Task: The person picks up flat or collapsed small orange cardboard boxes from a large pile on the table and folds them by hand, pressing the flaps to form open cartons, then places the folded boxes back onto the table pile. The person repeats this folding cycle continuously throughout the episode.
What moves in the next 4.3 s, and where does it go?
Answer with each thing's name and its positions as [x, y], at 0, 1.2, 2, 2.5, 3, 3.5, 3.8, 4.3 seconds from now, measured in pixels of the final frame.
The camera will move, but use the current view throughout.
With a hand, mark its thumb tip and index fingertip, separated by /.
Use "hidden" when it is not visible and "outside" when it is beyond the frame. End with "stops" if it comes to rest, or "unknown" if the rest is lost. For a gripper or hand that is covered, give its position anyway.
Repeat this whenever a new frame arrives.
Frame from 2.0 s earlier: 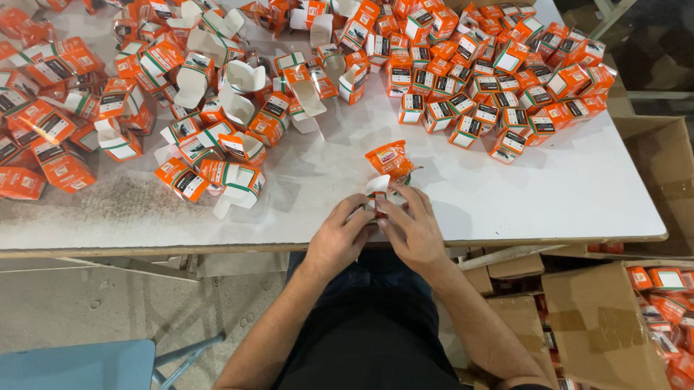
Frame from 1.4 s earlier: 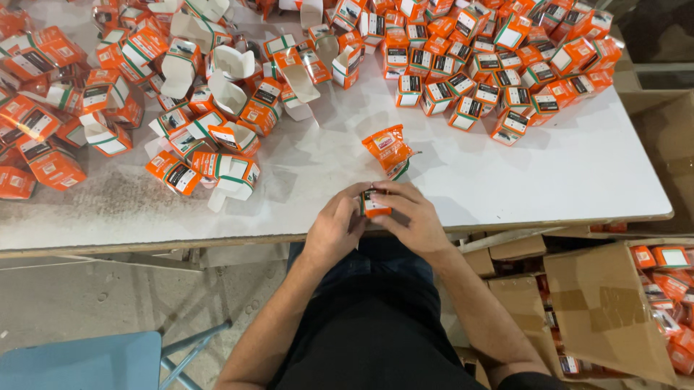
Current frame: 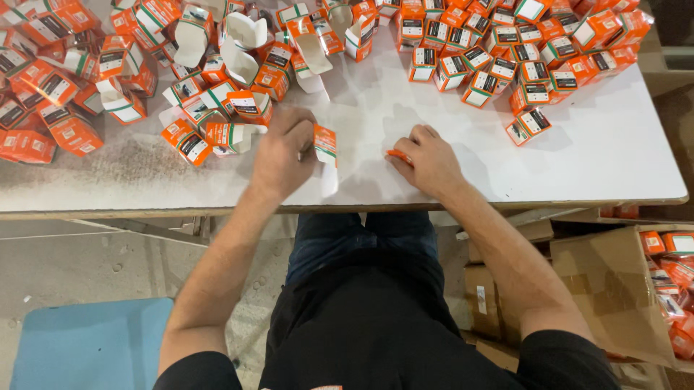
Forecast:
small orange carton: [324, 149] [377, 171] [375, 168] [382, 172] [384, 179] [381, 182] [387, 185] [381, 193]
orange plastic packet: [398, 156] hidden [378, 164] [383, 175] [388, 179] hidden hidden hidden
left hand: [311, 146]/[309, 137] [380, 189]/[368, 166] [382, 191]/[381, 147] [383, 190]/[382, 163] [384, 198]/[380, 178] [384, 200]/[381, 183] [384, 206]/[375, 191] [380, 206]/[376, 188]
right hand: [391, 157]/[400, 150] [392, 155]/[395, 143] [374, 173]/[385, 158] [385, 186]/[390, 171] [401, 186]/[402, 167] [388, 197]/[385, 175] [396, 190]/[398, 168] [387, 201]/[380, 183]

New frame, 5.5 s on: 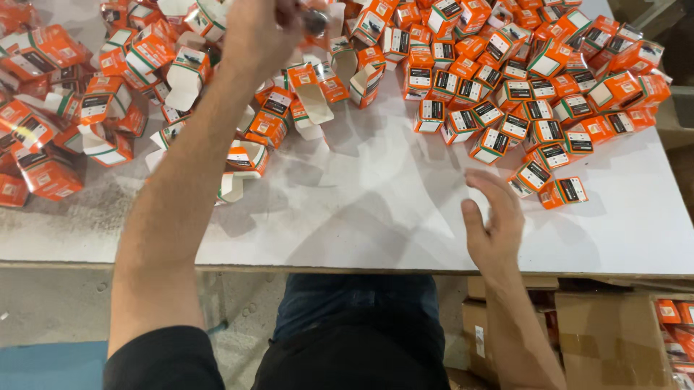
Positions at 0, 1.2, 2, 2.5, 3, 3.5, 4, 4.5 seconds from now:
orange plastic packet: [312, 24] [419, 227] [418, 221] [424, 233] [386, 226] [382, 226] [389, 229] hidden
left hand: [306, 10]/outside [372, 246]/[376, 215] [386, 249]/[378, 231] [380, 248]/[378, 199] [382, 247]/[380, 212] [380, 243]/[370, 220] [374, 246]/[382, 229] [380, 244]/[376, 234]
right hand: [463, 198]/[471, 179] [407, 221]/[414, 197] [400, 211]/[404, 202] [417, 244]/[435, 219] [392, 226]/[391, 214] [386, 240]/[389, 217] [387, 239]/[389, 213] [393, 235]/[387, 215]

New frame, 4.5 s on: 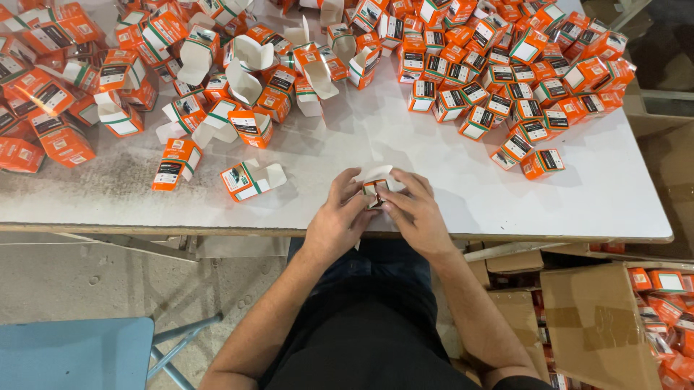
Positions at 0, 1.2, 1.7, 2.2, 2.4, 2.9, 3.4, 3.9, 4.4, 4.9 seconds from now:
small orange carton: [375, 192] [418, 185] [500, 134] stops
small orange carton: hidden hidden hidden [368, 150] [368, 150] [368, 150] [368, 150] [368, 150] [368, 150] [370, 166]
orange plastic packet: hidden hidden hidden hidden hidden hidden [328, 4] [376, 11] [457, 174] [420, 205]
orange plastic packet: hidden hidden hidden hidden hidden hidden hidden [362, 33] [425, 93] [403, 112]
left hand: [372, 213]/[369, 202] [374, 221]/[378, 198] [324, 42]/outside outside outside [326, 44]/[320, 43] [314, 10]/[315, 3] [364, 11]/outside [434, 82]/[431, 69] [371, 171]/[393, 150]
right hand: [385, 206]/[380, 187] [412, 198]/[412, 169] [445, 175]/[453, 144] [446, 233]/[452, 220] [452, 227]/[457, 213] [444, 228]/[451, 217] [439, 200]/[444, 186] [430, 129]/[448, 101] [463, 156]/[458, 132] [423, 203]/[420, 177]

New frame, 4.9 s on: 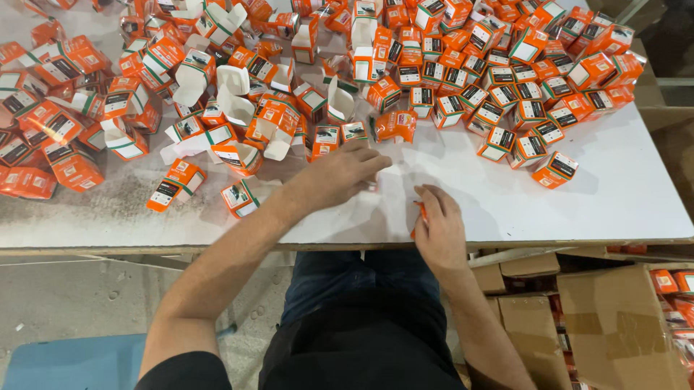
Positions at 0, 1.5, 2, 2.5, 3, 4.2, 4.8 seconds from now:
small orange carton: [369, 180] [364, 204] [368, 205] [374, 204] [377, 203] [378, 208] [378, 212]
orange plastic packet: [420, 218] [422, 226] [444, 218] [396, 203] [379, 206] hidden hidden
left hand: [367, 186]/[388, 164] [376, 224]/[351, 208] [377, 230]/[363, 180] [380, 231]/[370, 176] [378, 226]/[374, 190] [370, 226]/[369, 215] [372, 229]/[367, 201]
right hand: [423, 215]/[418, 190] [412, 222]/[420, 211] [437, 202]/[429, 216] [389, 224]/[411, 196] [393, 221]/[383, 198] [382, 215]/[386, 196] [380, 220]/[376, 205]

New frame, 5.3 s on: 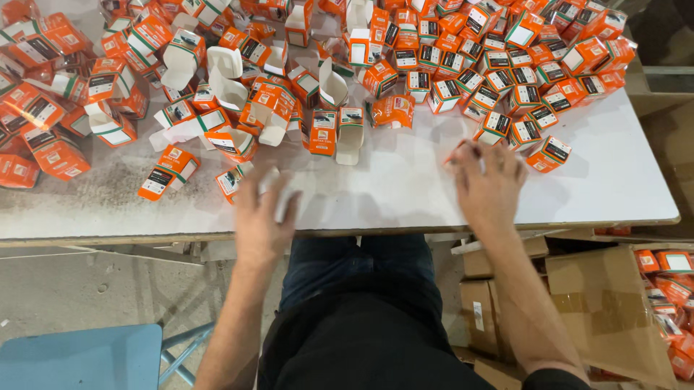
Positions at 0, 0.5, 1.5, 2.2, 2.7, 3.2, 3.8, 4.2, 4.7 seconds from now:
small orange carton: [460, 157] [525, 168] stops
orange plastic packet: [391, 112] [387, 139] [404, 192] [432, 187] [385, 193] [380, 196] hidden hidden hidden
small orange carton: [236, 182] [311, 191] [375, 189] [379, 190] [380, 189] [381, 191] [393, 183] [388, 185] [384, 197]
left hand: [299, 192]/[287, 170] [319, 209]/[299, 181] [360, 198]/[360, 182] [381, 211]/[376, 173] [380, 210]/[377, 177] [379, 217]/[375, 193] [374, 214]/[382, 187] [376, 212]/[384, 194] [374, 212]/[369, 192]
right hand: [454, 171]/[456, 153] [382, 150]/[383, 131] [395, 188]/[403, 175] [412, 199]/[449, 165] [396, 205]/[395, 177] [380, 209]/[385, 191] [388, 190]/[399, 172] [397, 206]/[392, 188] [392, 212]/[385, 187]

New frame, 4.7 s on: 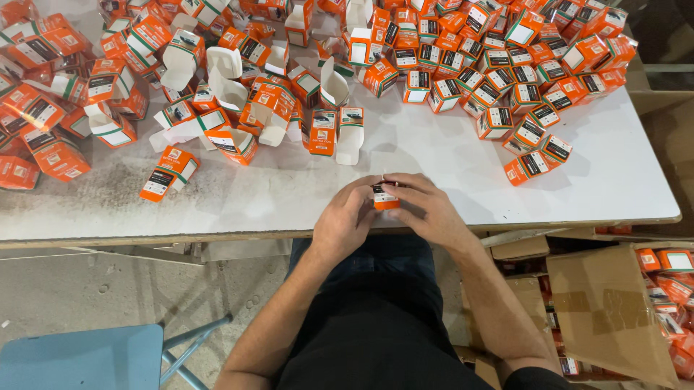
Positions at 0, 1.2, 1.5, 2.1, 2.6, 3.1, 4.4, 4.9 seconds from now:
small orange carton: [385, 196] [503, 143] stops
small orange carton: [350, 129] [351, 137] [407, 215] [407, 215] [402, 161] [390, 192] [389, 193] [380, 194]
orange plastic packet: hidden hidden [340, 8] [406, 217] [440, 184] [463, 198] [417, 186] [394, 183]
small orange carton: [322, 132] [318, 139] [326, 164] stops
left hand: [375, 211]/[370, 192] [341, 65]/[348, 34] [352, 22]/[341, 11] [395, 235]/[397, 221] [379, 179]/[417, 163] [397, 213]/[389, 184] [391, 218]/[384, 193] [390, 214]/[377, 163]
right hand: [393, 211]/[386, 186] [479, 192]/[485, 180] [438, 187]/[447, 168] [393, 229]/[395, 185] [446, 167]/[449, 149] [447, 187]/[445, 179] [403, 184]/[413, 172] [399, 194]/[411, 172]

